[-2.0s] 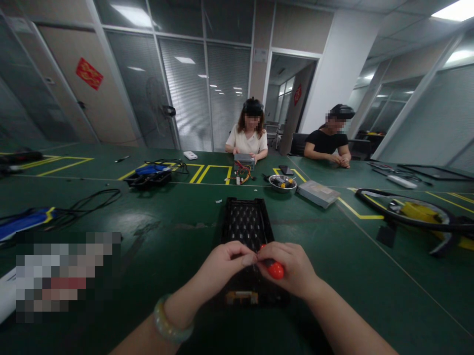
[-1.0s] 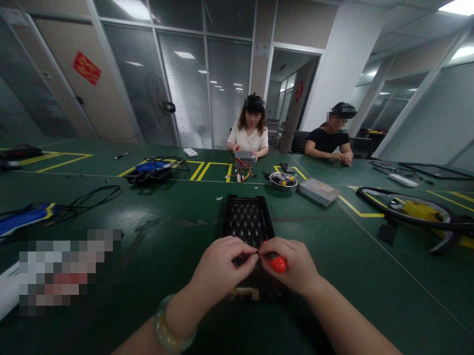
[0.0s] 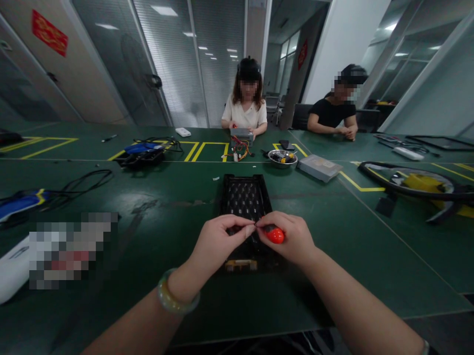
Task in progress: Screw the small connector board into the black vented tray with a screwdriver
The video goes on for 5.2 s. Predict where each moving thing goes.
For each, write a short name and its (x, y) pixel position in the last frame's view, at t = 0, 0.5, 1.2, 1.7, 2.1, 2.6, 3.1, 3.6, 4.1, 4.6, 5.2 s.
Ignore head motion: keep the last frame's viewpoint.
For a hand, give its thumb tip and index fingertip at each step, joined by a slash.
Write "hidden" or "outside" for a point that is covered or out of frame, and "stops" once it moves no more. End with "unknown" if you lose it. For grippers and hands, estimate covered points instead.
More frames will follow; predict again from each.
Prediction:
red and black screwdriver: (270, 232) (281, 218) (281, 218) (280, 218) (281, 217) (280, 216) (285, 202) (291, 220) (287, 222) (286, 224) (284, 228)
left hand: (252, 228)/(254, 225) (253, 236)/(257, 233) (259, 258)/(261, 257) (259, 256)/(261, 256) (258, 258)/(259, 258) (259, 259)/(262, 259) (258, 260)/(262, 258) (257, 261)/(260, 258) (258, 260)/(260, 257) (259, 261)/(260, 257) (259, 267)/(260, 256)
right hand: (259, 231)/(258, 227) (265, 221)/(270, 215) (267, 219)/(271, 216) (267, 220)/(271, 216) (267, 219)/(271, 215) (266, 220)/(273, 211) (283, 206)/(289, 191) (301, 213)/(296, 194) (294, 214)/(293, 195) (291, 219)/(292, 198) (290, 223)/(288, 199)

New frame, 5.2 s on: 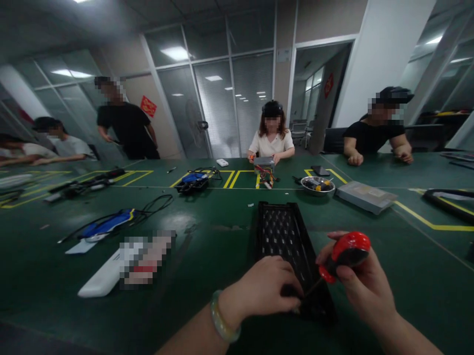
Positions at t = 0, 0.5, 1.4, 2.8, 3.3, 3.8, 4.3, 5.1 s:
red and black screwdriver: (331, 268) (324, 261) (324, 257) (334, 249) (339, 243) (310, 250) (293, 251) (297, 252)
left hand: (302, 309)/(303, 297) (303, 310)/(303, 297) (302, 310)/(301, 297) (304, 313)/(302, 297) (311, 316)/(305, 289) (272, 248)/(277, 242) (269, 247)/(273, 239) (267, 240)/(270, 243)
right hand: (337, 263)/(332, 236) (318, 264)/(320, 236) (319, 257)/(323, 247) (334, 241)/(335, 235) (345, 232)/(343, 231) (313, 254)/(299, 238) (301, 253)/(283, 246) (311, 246)/(310, 231)

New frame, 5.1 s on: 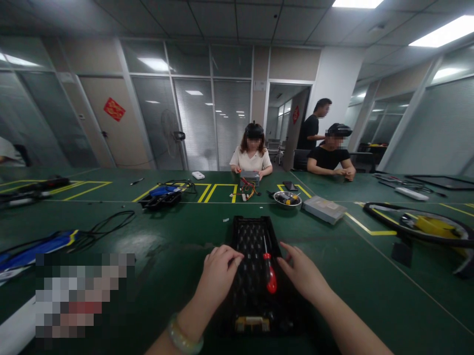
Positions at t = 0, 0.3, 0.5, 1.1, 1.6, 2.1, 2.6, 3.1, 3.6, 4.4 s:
black vented tray: (256, 266) (257, 267) (257, 267) (263, 270) (337, 280) (391, 285) (424, 302) (416, 299) stops
red and black screwdriver: (269, 265) (269, 265) (268, 265) (277, 267) (351, 280) (415, 289) (435, 299) stops
left hand: (240, 256)/(243, 259) (234, 260)/(230, 243) (232, 262)/(228, 245) (233, 251)/(232, 249) (234, 254)/(231, 251) (234, 256)/(231, 252) (233, 256)/(231, 252) (248, 273)/(253, 271) (248, 276)/(255, 277) (249, 266)/(245, 247)

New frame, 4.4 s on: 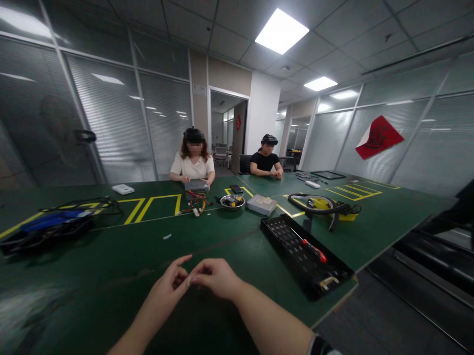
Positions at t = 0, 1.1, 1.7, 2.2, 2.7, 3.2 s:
left hand: (193, 274)/(190, 257) (193, 280)/(199, 263) (196, 281)/(200, 265) (194, 279)/(199, 264) (192, 277)/(197, 262) (194, 280)/(199, 266)

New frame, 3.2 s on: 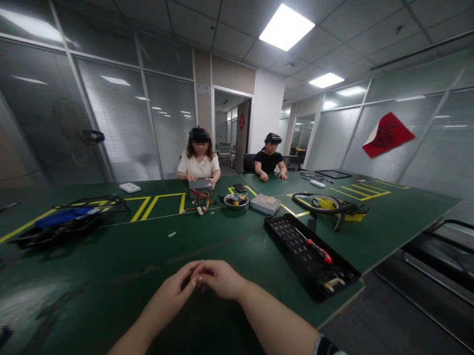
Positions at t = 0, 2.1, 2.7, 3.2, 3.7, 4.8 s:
black vented tray: (306, 250) (225, 284) (207, 287) (242, 266) (275, 250) (289, 247)
red and black screwdriver: (315, 247) (238, 282) (193, 290) (231, 269) (270, 251) (285, 248)
left hand: (198, 277)/(203, 263) (190, 267)/(186, 256) (187, 269)/(181, 257) (211, 284)/(208, 255) (207, 283)/(205, 257) (207, 286)/(206, 260)
right hand: (193, 279)/(191, 280) (216, 335)/(211, 319) (177, 354)/(179, 324) (247, 331)/(235, 312) (295, 295)/(286, 287) (301, 279)/(301, 283)

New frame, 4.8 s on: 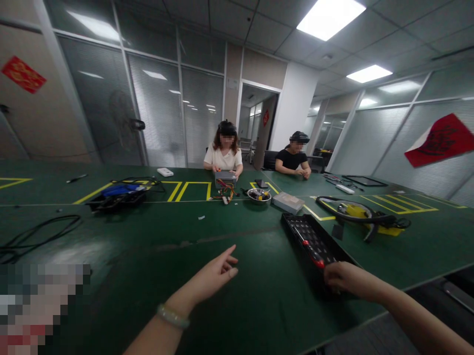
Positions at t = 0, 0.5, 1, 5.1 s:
right hand: (329, 283)/(328, 287) (328, 283)/(328, 286) (335, 283)/(323, 278) unknown

